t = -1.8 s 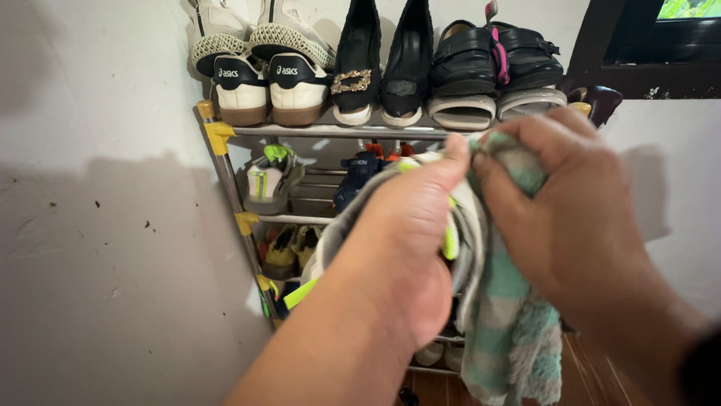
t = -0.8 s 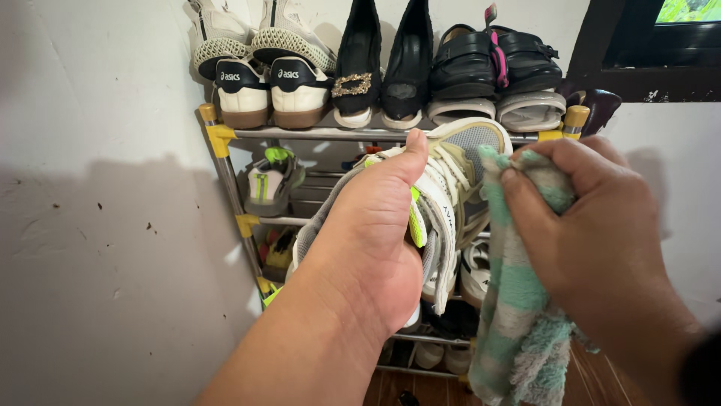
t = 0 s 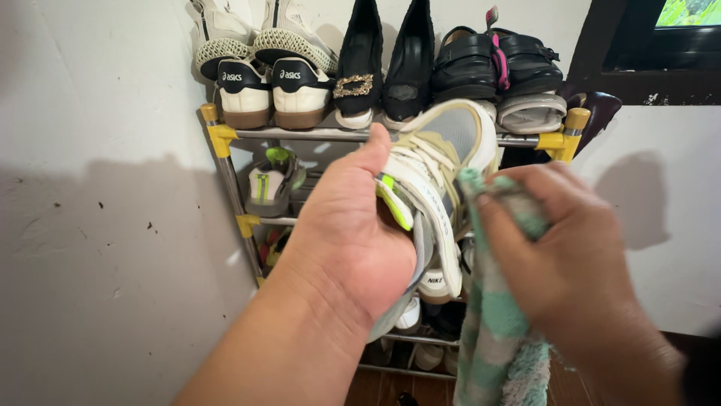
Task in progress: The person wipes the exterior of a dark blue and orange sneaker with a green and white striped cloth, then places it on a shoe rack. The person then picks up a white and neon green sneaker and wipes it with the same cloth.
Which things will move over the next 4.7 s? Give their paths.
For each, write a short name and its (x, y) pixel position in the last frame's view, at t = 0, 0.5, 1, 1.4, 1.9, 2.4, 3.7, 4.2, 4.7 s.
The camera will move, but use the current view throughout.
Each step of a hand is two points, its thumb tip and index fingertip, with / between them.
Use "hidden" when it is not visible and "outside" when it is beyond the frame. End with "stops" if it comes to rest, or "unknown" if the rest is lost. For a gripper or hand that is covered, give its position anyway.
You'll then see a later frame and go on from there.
white and neon green sneaker: (430, 197) (433, 196) (444, 209) (446, 220) (442, 239) (430, 235) (429, 238) (428, 233) (429, 230)
green and white striped cloth: (501, 299) (504, 281) (512, 271) (538, 260) (566, 256) (546, 268) (539, 272) (550, 263) (555, 270)
left hand: (373, 123)/(420, 129) (354, 130)/(417, 130) (403, 123)/(446, 134) (414, 121)/(465, 143) (442, 124)/(478, 167) (433, 127)/(475, 177) (399, 125)/(434, 156) (392, 123)/(432, 156) (394, 124)/(437, 161)
right hand: (485, 205)/(490, 190) (486, 180)/(483, 170) (518, 157)/(525, 152) (529, 141)/(529, 149) (552, 132)/(561, 121) (529, 141)/(548, 135) (521, 157)/(539, 158) (528, 152)/(540, 151) (529, 158)/(544, 148)

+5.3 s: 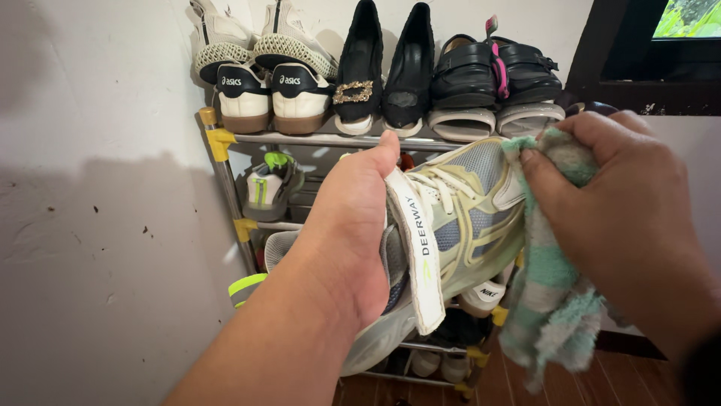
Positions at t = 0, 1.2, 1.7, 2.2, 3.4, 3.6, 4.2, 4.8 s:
white and neon green sneaker: (426, 239) (425, 242) (422, 235) (421, 235) (418, 234) (423, 240) (417, 231) (423, 199)
green and white striped cloth: (550, 262) (545, 251) (546, 266) (555, 254) (557, 256) (570, 257) (562, 259) (547, 264)
left hand: (392, 133)/(440, 170) (399, 133)/(438, 167) (393, 126)/(434, 159) (412, 127)/(443, 164) (395, 119)/(448, 165) (396, 126)/(451, 171) (390, 128)/(447, 167) (361, 91)/(456, 124)
right hand: (527, 159)/(546, 152) (518, 156)/(540, 137) (532, 154)/(539, 160) (538, 140)/(549, 139) (551, 137)/(564, 143) (555, 136)/(562, 143) (562, 128)/(563, 141) (561, 127)/(545, 142)

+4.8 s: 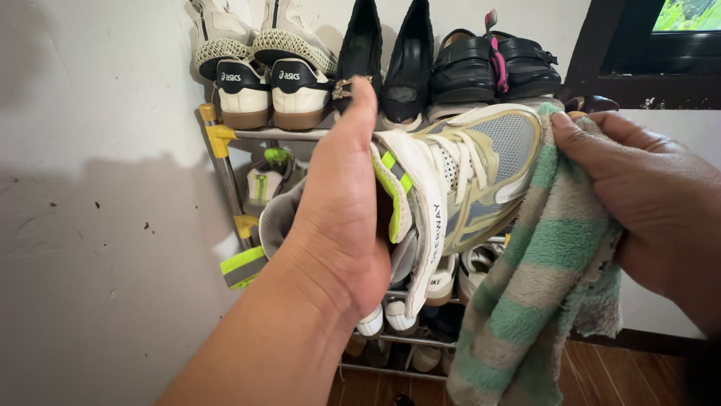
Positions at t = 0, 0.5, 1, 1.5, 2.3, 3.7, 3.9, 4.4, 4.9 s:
white and neon green sneaker: (422, 192) (426, 190) (433, 194) (454, 189) (351, 179) (343, 185) (341, 184) (343, 191) (442, 205)
green and white striped cloth: (546, 257) (543, 260) (565, 245) (563, 241) (560, 234) (563, 233) (564, 235) (576, 238) (553, 237)
left hand: (360, 83)/(456, 116) (356, 82)/(425, 94) (405, 90)/(477, 143) (420, 89)/(492, 157) (424, 76)/(498, 162) (385, 100)/(472, 142) (393, 85)/(472, 141) (396, 90)/(476, 130) (389, 117)/(466, 139)
right hand: (561, 119)/(544, 135) (565, 122)/(546, 133) (556, 132)/(553, 135) (552, 125)/(551, 126) (528, 127)/(533, 124) (512, 135)/(520, 121) (507, 130)/(513, 124) (505, 132)/(507, 125) (489, 147)/(489, 125)

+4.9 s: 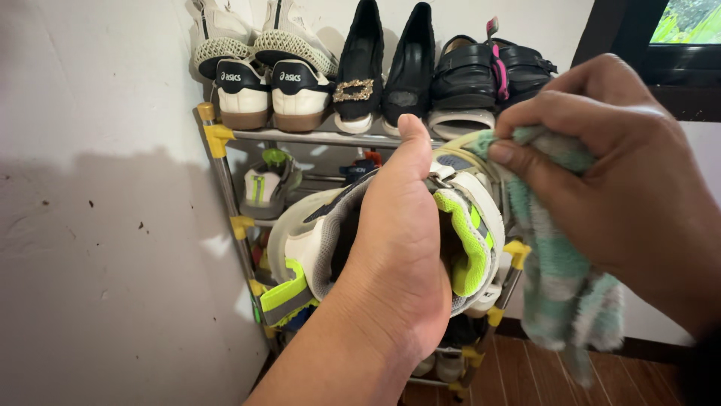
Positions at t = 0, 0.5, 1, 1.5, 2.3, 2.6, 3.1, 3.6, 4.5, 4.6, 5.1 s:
white and neon green sneaker: (451, 214) (450, 214) (448, 207) (348, 205) (363, 193) (368, 198) (365, 203) (359, 208) (366, 180) (365, 171) (363, 163)
green and white striped cloth: (561, 250) (568, 259) (585, 260) (561, 259) (595, 256) (589, 253) (567, 257) (552, 259) (585, 247) (581, 248) (576, 248)
left hand: (400, 124)/(476, 149) (403, 118)/(497, 151) (402, 120)/(477, 146) (406, 108)/(484, 146) (426, 95)/(509, 143) (445, 104)/(525, 161) (432, 111)/(512, 169) (427, 114)/(500, 175) (491, 108)/(496, 213) (522, 96)/(538, 177) (519, 112)/(549, 151)
right hand: (499, 158)/(499, 136) (524, 151)/(530, 133) (561, 141)/(571, 138) (521, 145)/(524, 134) (568, 130)/(566, 135) (556, 132)/(554, 136) (542, 143)/(542, 143) (519, 139)/(518, 142) (550, 133)/(547, 135) (549, 129)/(539, 129) (536, 134)/(532, 131)

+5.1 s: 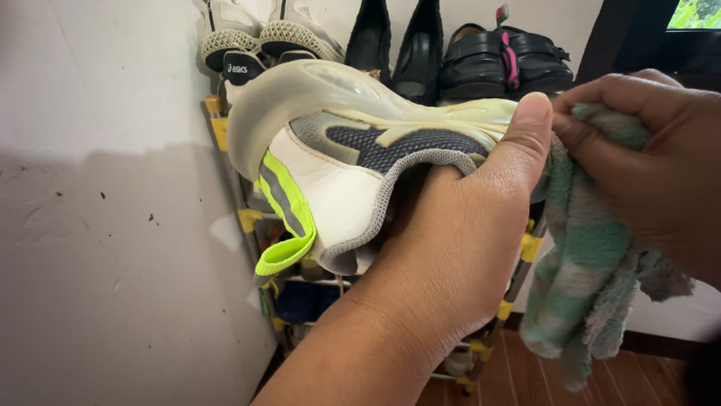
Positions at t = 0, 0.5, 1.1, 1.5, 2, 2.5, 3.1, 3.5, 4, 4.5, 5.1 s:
white and neon green sneaker: (372, 152) (360, 164) (348, 181) (433, 162) (437, 176) (386, 173) (386, 168) (400, 176) (490, 209) (536, 210) (516, 150)
green and white striped cloth: (591, 239) (553, 241) (526, 244) (538, 288) (581, 233) (604, 250) (608, 252) (581, 273) (600, 341) (628, 373) (575, 305)
left hand: (534, 96)/(565, 137) (448, 50)/(524, 121) (380, 65)/(486, 97) (305, 68)/(458, 66) (323, 72)/(421, 88) (546, 157)/(561, 174) (541, 141)/(557, 159) (516, 126)/(546, 168) (555, 129)/(523, 164) (619, 26)/(526, 53) (572, 91)/(551, 124)
right hand: (550, 121)/(547, 119) (517, 118)/(497, 116) (484, 126)/(490, 100) (504, 190)/(507, 170) (607, 95)/(614, 98) (569, 136)/(570, 130) (575, 153)/(574, 148) (631, 139)/(599, 154) (576, 177)/(506, 215) (626, 207)/(547, 215) (566, 142)/(497, 195)

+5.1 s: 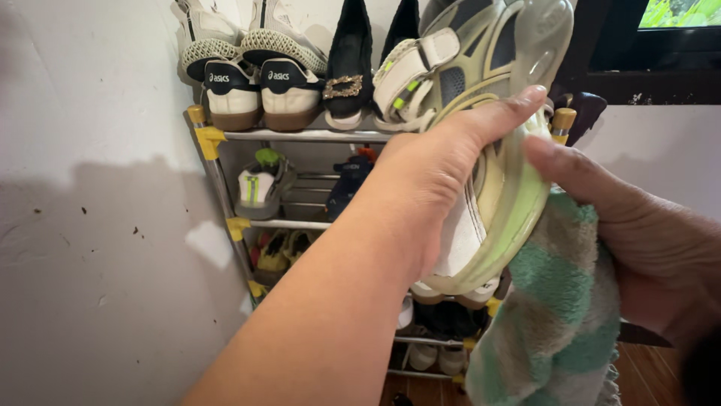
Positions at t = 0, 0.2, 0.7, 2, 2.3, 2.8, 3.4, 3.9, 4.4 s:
white and neon green sneaker: (490, 152) (472, 137) (478, 175) (453, 166) (431, 165) (458, 176) (442, 168) (436, 146) (445, 146)
green and white striped cloth: (552, 299) (579, 289) (546, 236) (544, 233) (540, 249) (544, 237) (546, 263) (547, 270) (545, 243)
left hand: (536, 96)/(523, 126) (504, 86)/(514, 122) (515, 126)/(512, 126) (454, 111)/(446, 112) (421, 106)/(428, 149) (435, 122)/(447, 163) (422, 109)/(440, 154) (425, 88)/(426, 127) (441, 80)/(438, 112)
right hand: (535, 144)/(476, 196) (603, 137)/(511, 204) (533, 82)/(506, 110) (492, 123)/(490, 102) (476, 174)/(474, 151) (500, 154)/(484, 137) (508, 181)/(494, 158) (489, 188)/(491, 162) (507, 146)/(497, 139)

